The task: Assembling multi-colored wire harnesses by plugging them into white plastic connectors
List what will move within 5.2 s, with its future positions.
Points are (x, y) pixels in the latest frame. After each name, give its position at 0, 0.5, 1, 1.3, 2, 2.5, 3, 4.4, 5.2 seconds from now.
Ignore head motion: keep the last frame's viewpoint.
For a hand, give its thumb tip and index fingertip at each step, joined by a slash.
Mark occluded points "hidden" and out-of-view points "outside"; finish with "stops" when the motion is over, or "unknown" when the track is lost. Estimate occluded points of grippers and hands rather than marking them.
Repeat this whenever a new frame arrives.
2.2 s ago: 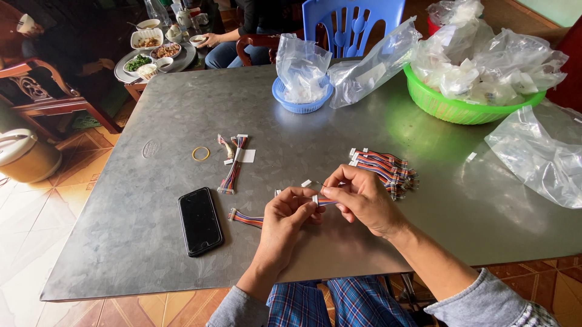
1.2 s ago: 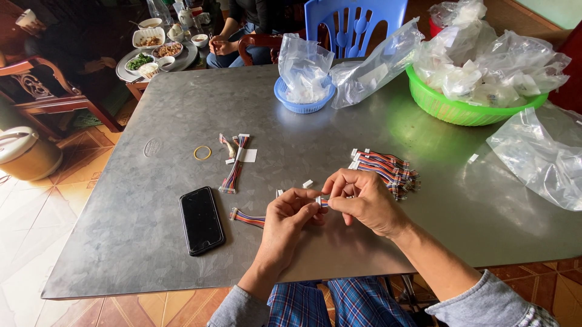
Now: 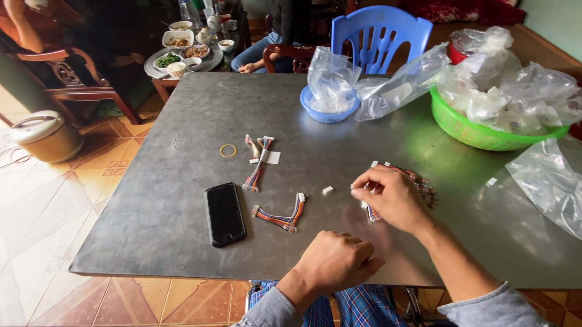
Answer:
multi-colored wire harness: (296, 213) (298, 215) (301, 208) (321, 193) (354, 192) (355, 194) (358, 205) (359, 197) (365, 190)
small white plastic connector: (301, 196) (301, 196) (301, 196) (301, 196) (301, 196) (301, 196) (301, 196) (301, 196) (322, 199)
left hand: (379, 259)/(355, 263) (379, 262)/(356, 262) (379, 252)/(356, 256) (371, 231)/(359, 230) (346, 207)/(350, 221) (350, 215)/(352, 225) (359, 224)/(362, 229) (343, 212)/(341, 213) (318, 207)/(321, 194)
right hand: (355, 192)/(355, 192) (306, 211)/(299, 211) (306, 199)/(306, 208) (322, 186)/(313, 186) (343, 206)/(338, 200) (341, 206)/(345, 208) (352, 195)/(362, 199) (355, 194)/(353, 196) (354, 202)/(361, 202)

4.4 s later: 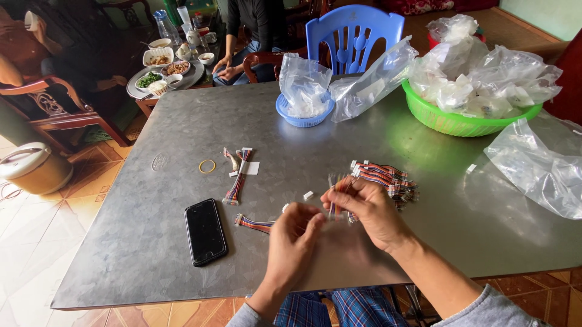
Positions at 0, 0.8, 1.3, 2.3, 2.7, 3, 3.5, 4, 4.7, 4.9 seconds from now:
small white plastic connector: (286, 207) (301, 206) (311, 205) (317, 208) (314, 212) (318, 213) (316, 211) (317, 211) stops
left hand: (321, 215)/(320, 217) (296, 213)/(298, 199) (309, 208)/(312, 198) (315, 214)/(318, 201) (317, 216)/(315, 208) (317, 210)/(317, 212) (316, 216)/(318, 204) (316, 215)/(320, 204) (317, 211)/(319, 213) (317, 211)/(319, 213)
right hand: (329, 196)/(329, 198) (330, 203)/(337, 203) (327, 212)/(326, 210) (326, 216)/(332, 218) (323, 216)/(327, 216) (323, 215)/(328, 217) (326, 215)/(328, 214) (326, 216)/(329, 215) (325, 221)/(329, 219) (325, 215)/(329, 214)

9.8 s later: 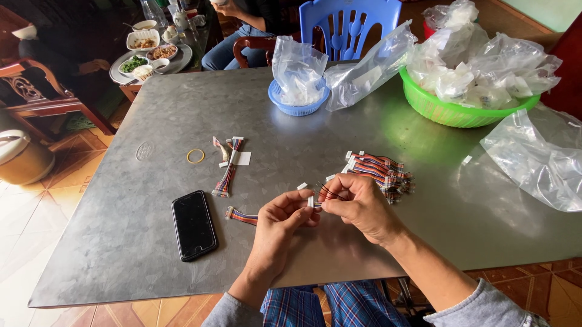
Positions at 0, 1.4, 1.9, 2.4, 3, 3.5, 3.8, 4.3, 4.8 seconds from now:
left hand: (311, 208)/(313, 195) (310, 210)/(312, 198) (308, 202)/(310, 208) (309, 212)/(312, 197) (311, 211)/(313, 199) (309, 210)/(311, 198) (310, 211)/(313, 200) (310, 205)/(314, 208) (311, 209)/(312, 197)

